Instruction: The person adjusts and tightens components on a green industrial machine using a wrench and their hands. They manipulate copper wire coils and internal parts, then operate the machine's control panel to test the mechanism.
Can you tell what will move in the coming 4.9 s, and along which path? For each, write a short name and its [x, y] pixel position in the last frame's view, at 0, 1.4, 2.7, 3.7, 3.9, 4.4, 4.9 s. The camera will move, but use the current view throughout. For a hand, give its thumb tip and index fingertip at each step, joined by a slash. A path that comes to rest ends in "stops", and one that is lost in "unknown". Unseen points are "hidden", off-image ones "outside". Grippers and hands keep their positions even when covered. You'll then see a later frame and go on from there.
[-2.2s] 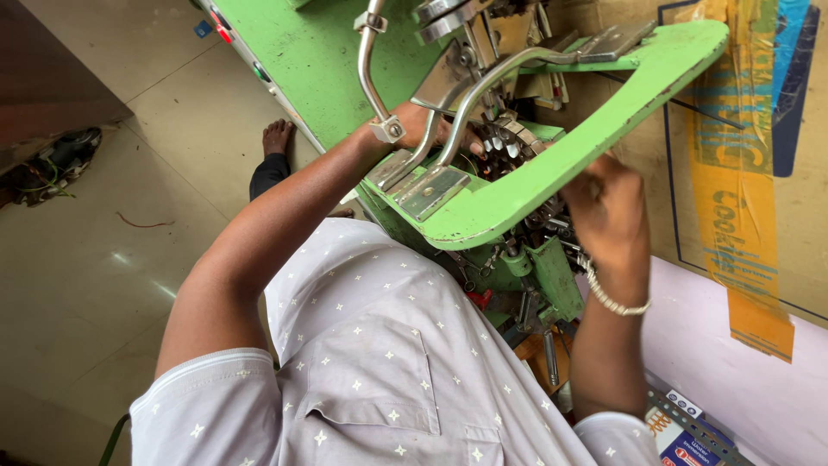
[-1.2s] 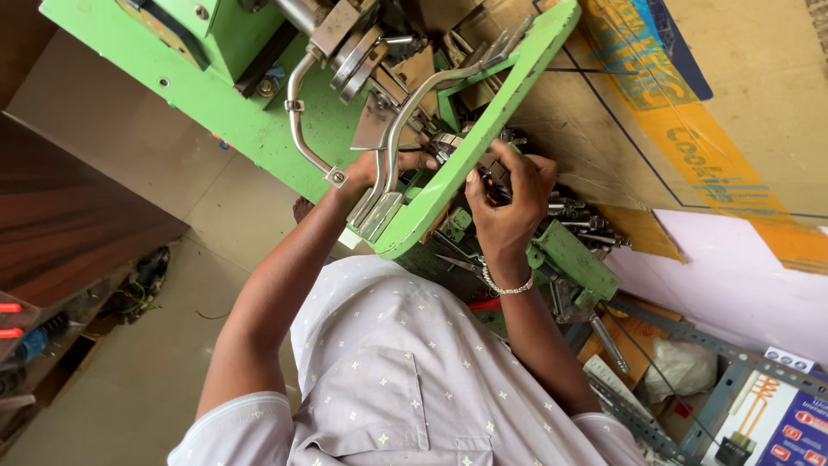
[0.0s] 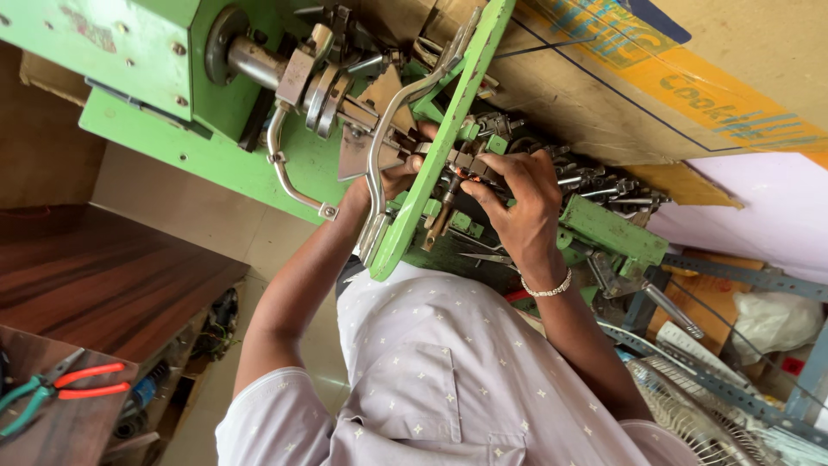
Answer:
stator core with copper coils: [466, 164] [453, 158] [460, 159] [438, 161] [433, 159] [425, 150] [410, 155]
left hand: [418, 163]/[438, 153] [428, 177]/[429, 153] [418, 183]/[437, 173] [404, 165]/[412, 153] [400, 164]/[412, 156] [404, 166]/[413, 168] [397, 172]/[418, 180]
right hand: [464, 182]/[487, 155] [446, 171]/[468, 153] [462, 167]/[461, 142] [441, 166]/[443, 147] [438, 167]/[442, 148] [446, 164]/[448, 147] [434, 170]/[438, 151]

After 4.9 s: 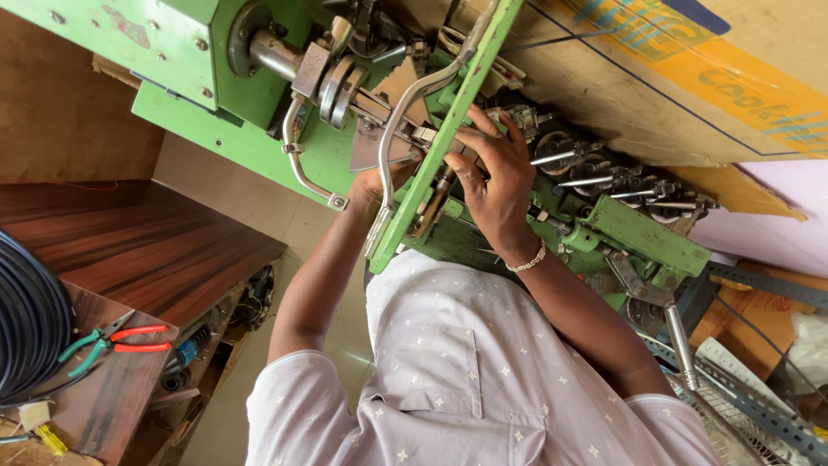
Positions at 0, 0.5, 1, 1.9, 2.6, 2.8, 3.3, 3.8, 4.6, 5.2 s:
stator core with copper coils: [430, 137] [440, 135] [436, 130] [468, 159] [455, 148] [450, 150] [428, 133] stops
curved steel winding flyer arm: [291, 148] [291, 148] [291, 148] [291, 148] [291, 148] [291, 148] [310, 144] [302, 150] [284, 145] [292, 147]
steel clamp lever handle: [681, 346] [681, 346] [681, 346] [681, 346] [626, 328] [624, 335] [642, 342] [608, 335] [515, 304] [515, 304]
left hand: [423, 157]/[443, 167] [428, 147]/[429, 118] [385, 113]/[417, 117] [406, 139]/[431, 152] [401, 132]/[425, 141] [392, 131]/[421, 142] [292, 120]/[361, 105] [296, 130]/[364, 114] [333, 204]/[337, 182] [339, 225]/[341, 216]
right hand: [449, 152]/[456, 134] [456, 144]/[457, 130] [459, 137]/[457, 123] [620, 254]/[611, 249] [675, 360]/[643, 358] [670, 371]/[635, 366] [667, 393]/[630, 376] [637, 374]/[605, 363] [538, 260]/[537, 253] [521, 275]/[519, 267]

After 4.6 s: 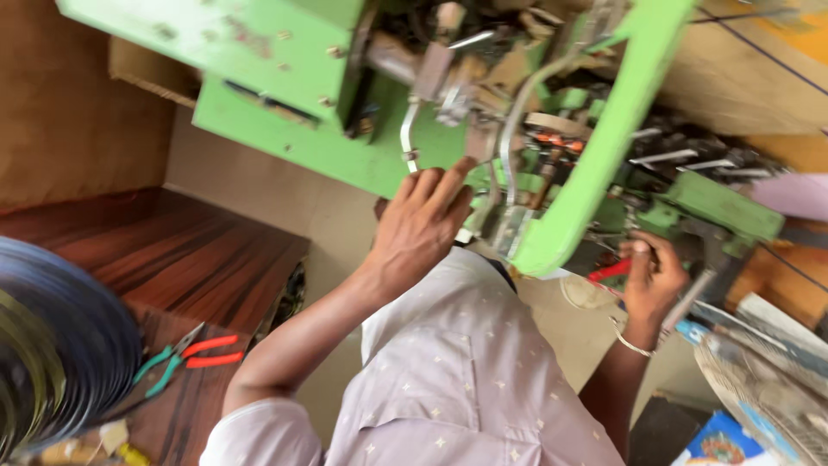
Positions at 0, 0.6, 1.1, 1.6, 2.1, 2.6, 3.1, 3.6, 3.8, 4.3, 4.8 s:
curved steel winding flyer arm: [410, 154] [412, 154] [420, 145] [415, 142] [417, 141] [417, 150] [419, 162] [479, 8] [467, 79] [417, 163] [474, 15]
left hand: [465, 210]/[468, 187] [466, 230]/[469, 221] [509, 201]/[509, 189] [514, 186]/[517, 170] [515, 189]/[520, 171] [463, 205]/[463, 189] [435, 33]/[455, 17] [422, 146]/[405, 115] [443, 108]/[454, 81] [381, 139]/[396, 131] [414, 122]/[413, 111]
right hand: [642, 242]/[639, 234] [628, 258]/[623, 250] [629, 222]/[622, 210] [564, 193]/[569, 158] [536, 182]/[537, 162] [590, 190]/[595, 192] [686, 202]/[665, 210] [554, 209]/[554, 207] [555, 209]/[554, 203] [656, 215]/[644, 218] [632, 222]/[632, 224]

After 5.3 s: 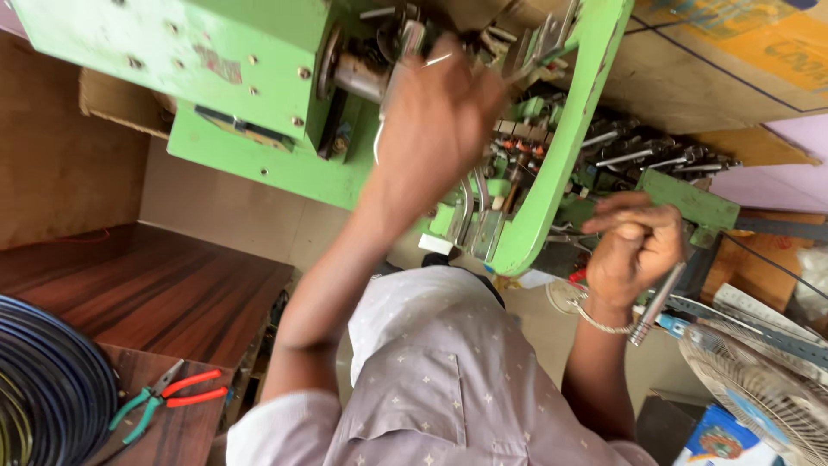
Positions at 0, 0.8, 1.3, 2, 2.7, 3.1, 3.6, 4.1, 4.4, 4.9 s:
curved steel winding flyer arm: [382, 123] [387, 155] stops
left hand: [492, 105]/[496, 88] [503, 166]/[519, 159] [511, 159]/[525, 146] [542, 118]/[548, 107] [536, 84]/[531, 78] [518, 127]/[508, 116] [496, 166]/[510, 142] [544, 86]/[534, 78] [549, 87]/[538, 69] [548, 88]/[531, 82]
right hand: [630, 226]/[628, 215] [552, 89]/[547, 74] [534, 101]/[525, 84] [573, 85]/[572, 82] [552, 83]/[555, 78] [538, 81]/[555, 87] [549, 80]/[571, 84] [563, 86]/[580, 86] [584, 103]/[595, 94] [579, 103]/[592, 101]

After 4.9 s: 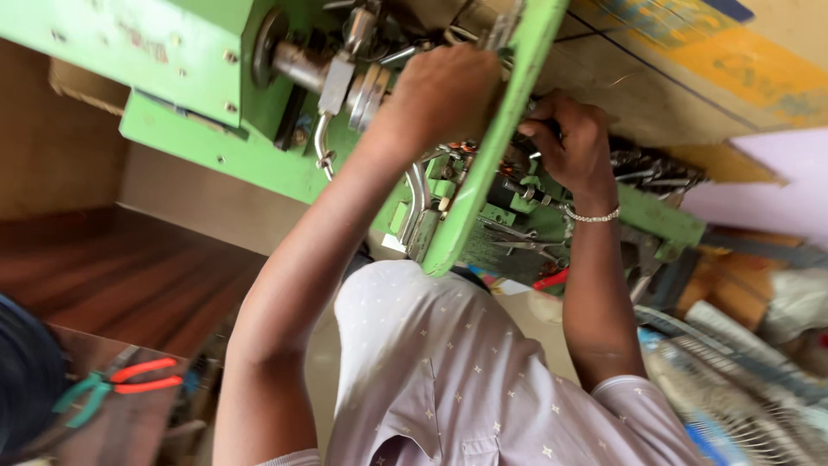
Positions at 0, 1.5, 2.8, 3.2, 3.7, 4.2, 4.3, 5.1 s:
curved steel winding flyer arm: [323, 160] [323, 160] [334, 171] [328, 175] [312, 173] stops
left hand: [491, 104]/[476, 97] [543, 110]/[537, 104] [395, 243]/[404, 221] [394, 249]/[410, 205] [241, 182]/[224, 165] [231, 163]/[163, 123] stops
right hand: [522, 122]/[537, 121] [512, 125]/[502, 121] [531, 133]/[524, 110] [547, 134]/[531, 129] [530, 116]/[525, 131] [520, 104]/[516, 117] [521, 107]/[516, 116] [519, 112]/[513, 122]

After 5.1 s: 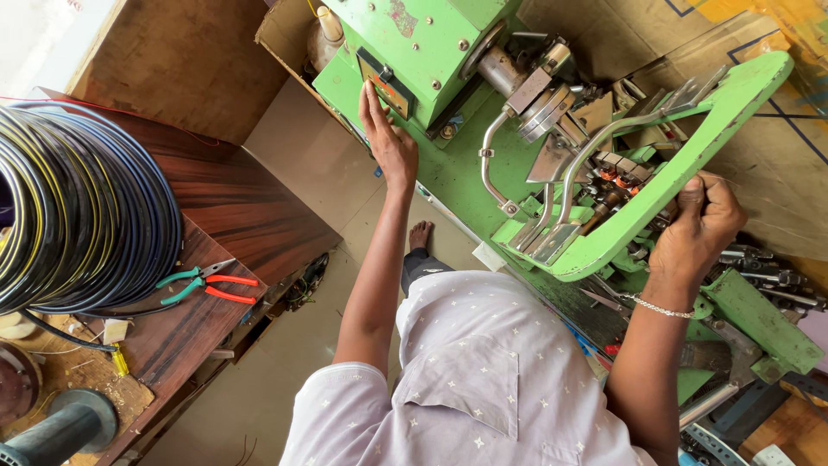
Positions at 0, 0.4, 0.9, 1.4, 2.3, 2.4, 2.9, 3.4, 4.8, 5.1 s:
left hand: [391, 132]/[365, 82] [388, 128]/[365, 78] [389, 127]/[365, 81] [389, 124]/[364, 79] [351, 143]/[349, 141] [346, 146]/[336, 143] [372, 230]/[389, 226] [434, 238]/[434, 237] [435, 255]/[434, 251] [436, 255]/[434, 251]
right hand: [695, 172]/[676, 182] [696, 175]/[679, 184] [696, 174]/[679, 185] [693, 175]/[678, 184] [697, 180]/[676, 188] [695, 180]/[674, 188] [692, 182]/[670, 185] [700, 188]/[673, 189] [709, 194]/[676, 187] [707, 196]/[675, 188]

